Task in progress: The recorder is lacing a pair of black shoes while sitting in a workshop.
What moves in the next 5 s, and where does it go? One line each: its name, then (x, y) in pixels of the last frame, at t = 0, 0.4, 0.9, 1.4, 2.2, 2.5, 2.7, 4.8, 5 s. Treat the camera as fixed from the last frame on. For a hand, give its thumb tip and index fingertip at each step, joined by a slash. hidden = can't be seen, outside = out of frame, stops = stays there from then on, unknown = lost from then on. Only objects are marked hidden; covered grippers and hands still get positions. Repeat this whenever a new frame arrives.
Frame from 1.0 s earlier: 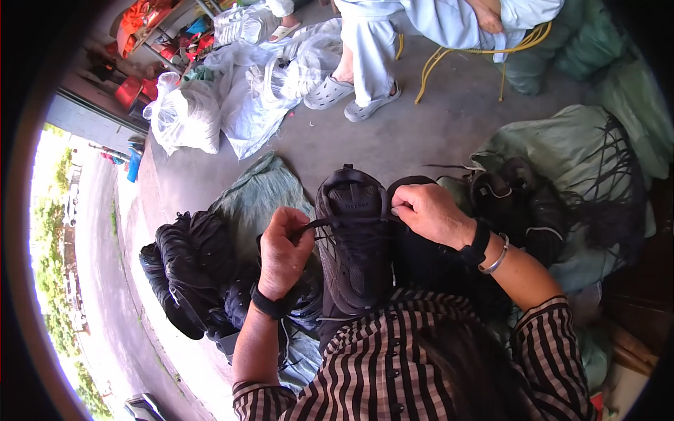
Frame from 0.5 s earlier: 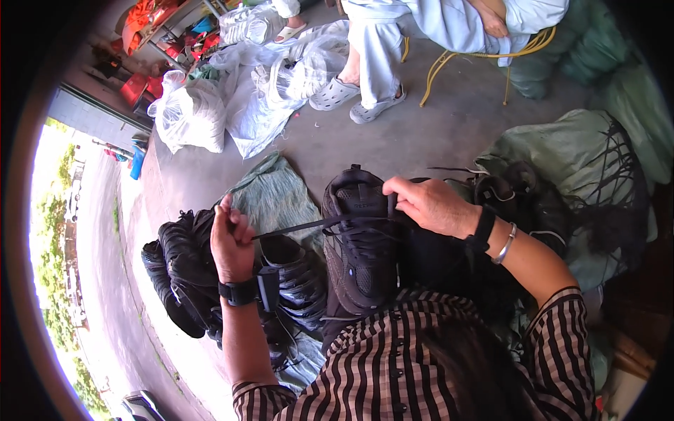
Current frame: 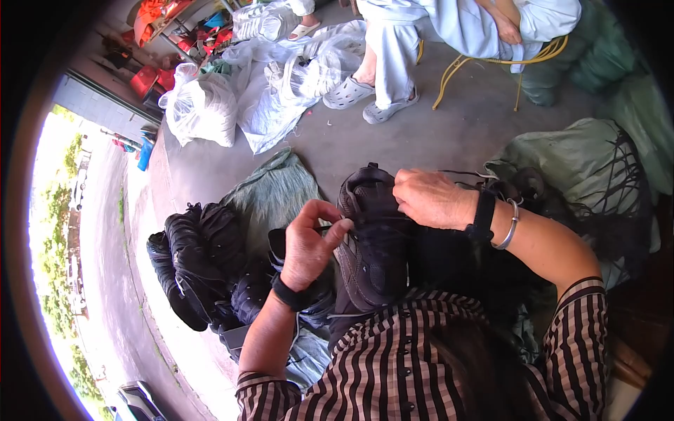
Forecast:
black sneaker: (372, 238) (372, 238) (373, 238) (372, 239) (373, 238) (373, 239) (372, 239) (320, 253) (323, 251)
black shoelace: (369, 219) (369, 220) (371, 222) (360, 223) (366, 221) (368, 223) (374, 219) (315, 248) (316, 245)
left hand: (338, 220)/(332, 213) (342, 228)/(337, 222) (326, 206)/(329, 193) (348, 220)/(344, 223) (353, 212)/(340, 216) (353, 210)/(344, 224) (334, 212)/(342, 225) (280, 251)/(283, 250) (269, 239)/(282, 240)
right hand: (405, 206)/(407, 204) (392, 182)/(399, 183) (398, 179)/(401, 178) (367, 206)/(368, 202) (365, 206)/(359, 201) (371, 201)/(372, 197) (429, 166)/(431, 165) (578, 268)/(558, 288) (360, 205)/(366, 221)

